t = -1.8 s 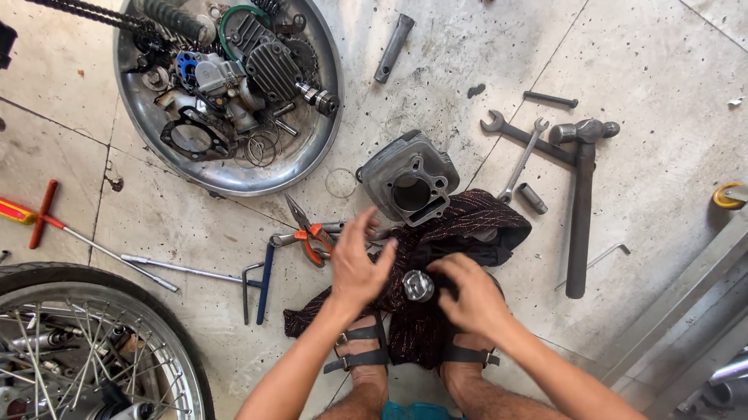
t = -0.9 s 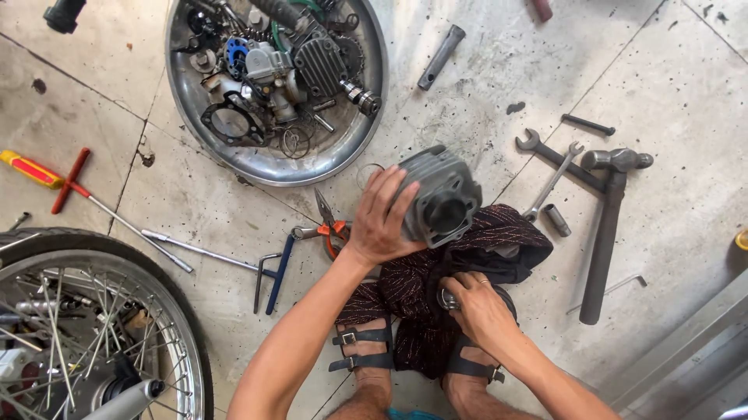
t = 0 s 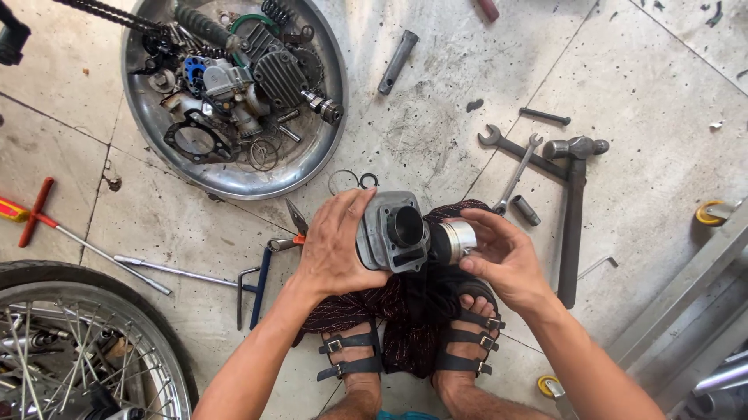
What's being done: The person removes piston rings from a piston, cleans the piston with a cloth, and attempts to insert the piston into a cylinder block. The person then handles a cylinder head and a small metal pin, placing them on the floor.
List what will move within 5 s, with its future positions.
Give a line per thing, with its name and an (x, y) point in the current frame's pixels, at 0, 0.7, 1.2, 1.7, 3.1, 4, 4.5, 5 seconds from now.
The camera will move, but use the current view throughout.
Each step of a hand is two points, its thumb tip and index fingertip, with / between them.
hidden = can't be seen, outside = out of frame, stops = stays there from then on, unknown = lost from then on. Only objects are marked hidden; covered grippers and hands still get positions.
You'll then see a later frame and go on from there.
grey finned cylinder block: (392, 232) (404, 254) (400, 247) (402, 246) (404, 253) (399, 253) (403, 258) (380, 249)
silver piston: (453, 241) (436, 250) (445, 253) (439, 261) (427, 270) (418, 265) (424, 274) (482, 267)
left hand: (385, 266)/(373, 183) (397, 290)/(394, 204) (395, 279)/(409, 221) (399, 280)/(418, 238) (398, 294)/(390, 238) (395, 280)/(397, 228) (396, 287)/(403, 232) (372, 278)/(363, 219)
right hand: (458, 263)/(465, 209) (441, 277)/(451, 218) (458, 248)/(448, 229) (447, 258)/(446, 247) (431, 293)/(435, 255) (433, 263)/(424, 245) (441, 282)/(430, 252) (485, 288)/(489, 244)

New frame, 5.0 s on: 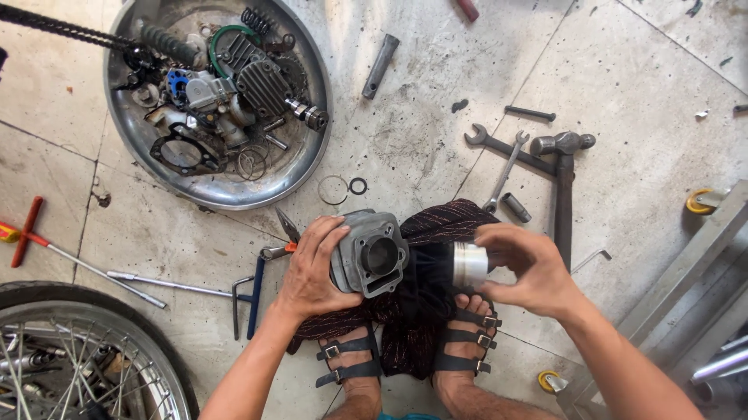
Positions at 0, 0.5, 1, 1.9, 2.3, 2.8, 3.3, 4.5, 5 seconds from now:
grey finned cylinder block: (368, 253) (406, 210) (407, 199) (394, 217) (390, 230) (386, 230) (382, 232) (408, 222) (389, 240)
silver piston: (469, 266) (487, 237) (482, 243) (524, 211) (529, 278) stops
dark striped cloth: (415, 292) (415, 292) (415, 292) (415, 292) (415, 292) (415, 292) (474, 278) (444, 298) (465, 270)
left hand: (363, 282)/(350, 224) (404, 241)/(382, 185) (405, 228)/(384, 175) (398, 243)/(385, 204) (396, 260)/(378, 218) (391, 255)/(375, 218) (387, 259)/(367, 218) (400, 257)/(424, 238) (385, 266)/(418, 223)
right hand: (474, 286)/(475, 242) (504, 247)/(471, 242) (495, 253)/(472, 232) (517, 224)/(534, 193) (521, 290)/(538, 270) (480, 256)/(477, 259) (490, 283)/(484, 265) (418, 284)/(432, 283) (418, 263)/(419, 255)

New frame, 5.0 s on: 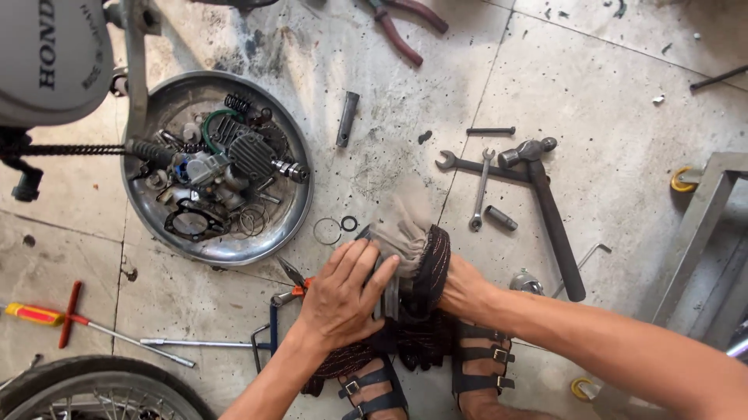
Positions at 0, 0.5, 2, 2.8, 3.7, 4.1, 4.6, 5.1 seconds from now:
grey finned cylinder block: (379, 271) (368, 253) (379, 240) (379, 240) (379, 240) (379, 240) (367, 243) (370, 244)
silver piston: (526, 285) (526, 285) (458, 320) (451, 324) (446, 310) (470, 298) (451, 289) (428, 267)
dark striped cloth: (421, 286) (426, 302) (423, 320) (414, 319) (415, 314) (425, 317) (382, 327) (382, 327)
left hand: (382, 296)/(401, 252) (379, 285)/(340, 244) (401, 317)/(408, 307) (428, 307)/(425, 300) (457, 343)/(439, 287) (418, 350)/(435, 305) (373, 272)/(344, 216) (383, 271)/(359, 217)
right hand: (421, 293)/(422, 284) (455, 316)/(451, 306) (474, 332)/(458, 302) (444, 339)/(435, 299) (451, 312)/(445, 296) (478, 313)/(478, 278) (471, 313)/(450, 260) (430, 292)/(433, 239)

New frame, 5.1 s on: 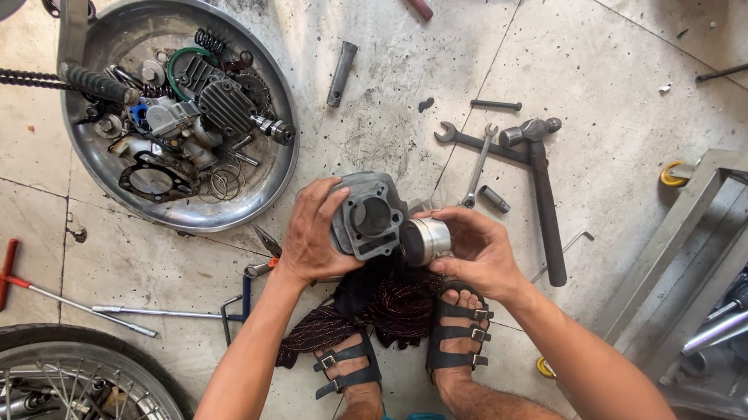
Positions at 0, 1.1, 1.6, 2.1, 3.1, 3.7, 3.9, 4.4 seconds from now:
grey finned cylinder block: (366, 216) (380, 239) (380, 240) (374, 244) (393, 260) (395, 263) (437, 298) (433, 311)
silver piston: (425, 240) (401, 250) (407, 249) (396, 251) hidden hidden hidden (418, 313)
left hand: (373, 244)/(350, 185) (383, 269)/(382, 220) (380, 274)/(381, 231) (365, 271)/(375, 231) (377, 297)/(397, 253) (393, 292)/(425, 257) (448, 346)/(454, 277) (421, 325)/(415, 267)
right hand: (426, 267)/(431, 211) (407, 274)/(408, 245) (408, 297)/(402, 258) (402, 309)/(382, 255) (395, 332)/(409, 300) (392, 316)/(386, 291) (422, 310)/(411, 299) (442, 320)/(428, 311)

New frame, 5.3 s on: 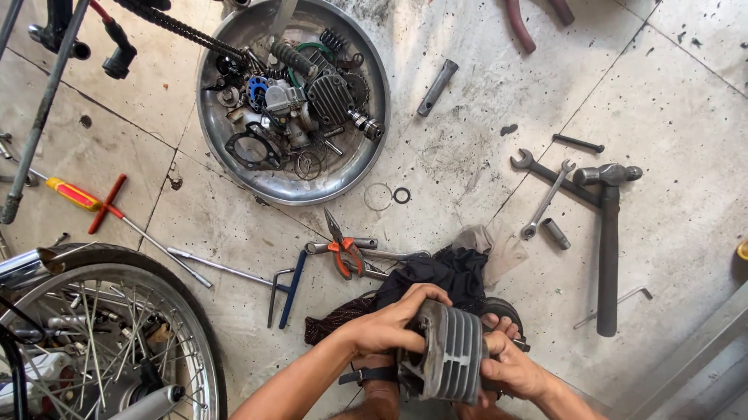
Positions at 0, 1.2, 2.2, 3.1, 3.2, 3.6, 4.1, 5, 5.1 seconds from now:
grey finned cylinder block: (444, 352) (449, 331) (452, 335) (459, 329) (458, 329) (464, 328) (486, 312) (476, 303) (476, 301)
silver piston: hidden (422, 329) hidden (438, 326) (437, 325) (443, 326) (473, 303) (462, 293) (462, 291)
left hand: (418, 347)/(445, 304) (428, 333)/(435, 285) (447, 365)/(436, 274) (432, 336)/(444, 282) (432, 336)/(443, 282) (436, 339)/(446, 281) (373, 210)/(366, 176) (366, 194)/(367, 181) (378, 205)/(371, 192)
right hand: (484, 364)/(472, 380) (500, 331)/(453, 323) (494, 368)/(457, 335) (516, 349)/(465, 329) (513, 349)/(467, 331) (515, 342)/(470, 329) (545, 335)/(508, 329) (531, 318)/(491, 309) (530, 315)/(484, 310)

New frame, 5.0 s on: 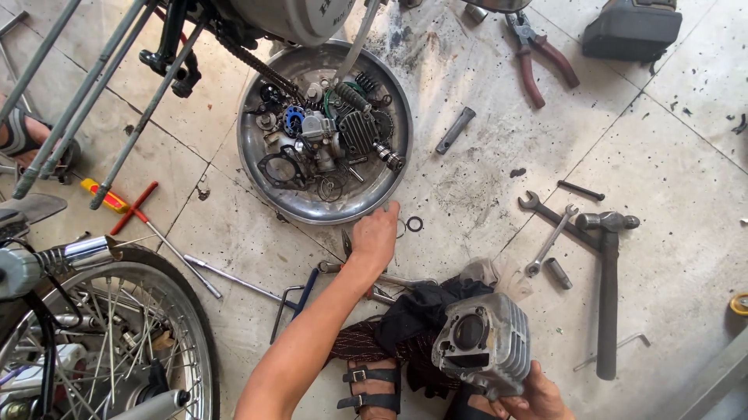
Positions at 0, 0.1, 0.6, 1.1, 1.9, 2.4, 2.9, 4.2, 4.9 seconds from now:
grey finned cylinder block: (482, 343) (482, 340) (480, 332) (474, 341) (494, 338) (522, 324) (466, 286) (456, 275) (454, 274)
silver piston: (469, 331) (468, 329) (466, 318) (460, 330) (478, 328) (505, 311) hidden hidden hidden
thin metal piston ring: (393, 228) (397, 234) (417, 264) (419, 268) (380, 223) (353, 191) stops
left hand: (386, 225)/(388, 214) (395, 236)/(390, 224) (414, 267)/(408, 237) (411, 263)/(422, 258) (423, 307)/(405, 266) (417, 352)/(447, 343) (461, 307)/(441, 267) (470, 289)/(436, 259) (474, 289)/(435, 261)
right hand: (536, 363)/(496, 350) (535, 360)/(489, 350) (532, 350)/(491, 347) (523, 363)/(488, 356) (548, 369)/(500, 352) (565, 359)/(526, 322) (467, 311)/(448, 301) (448, 303)/(454, 317) (446, 301)/(453, 300)

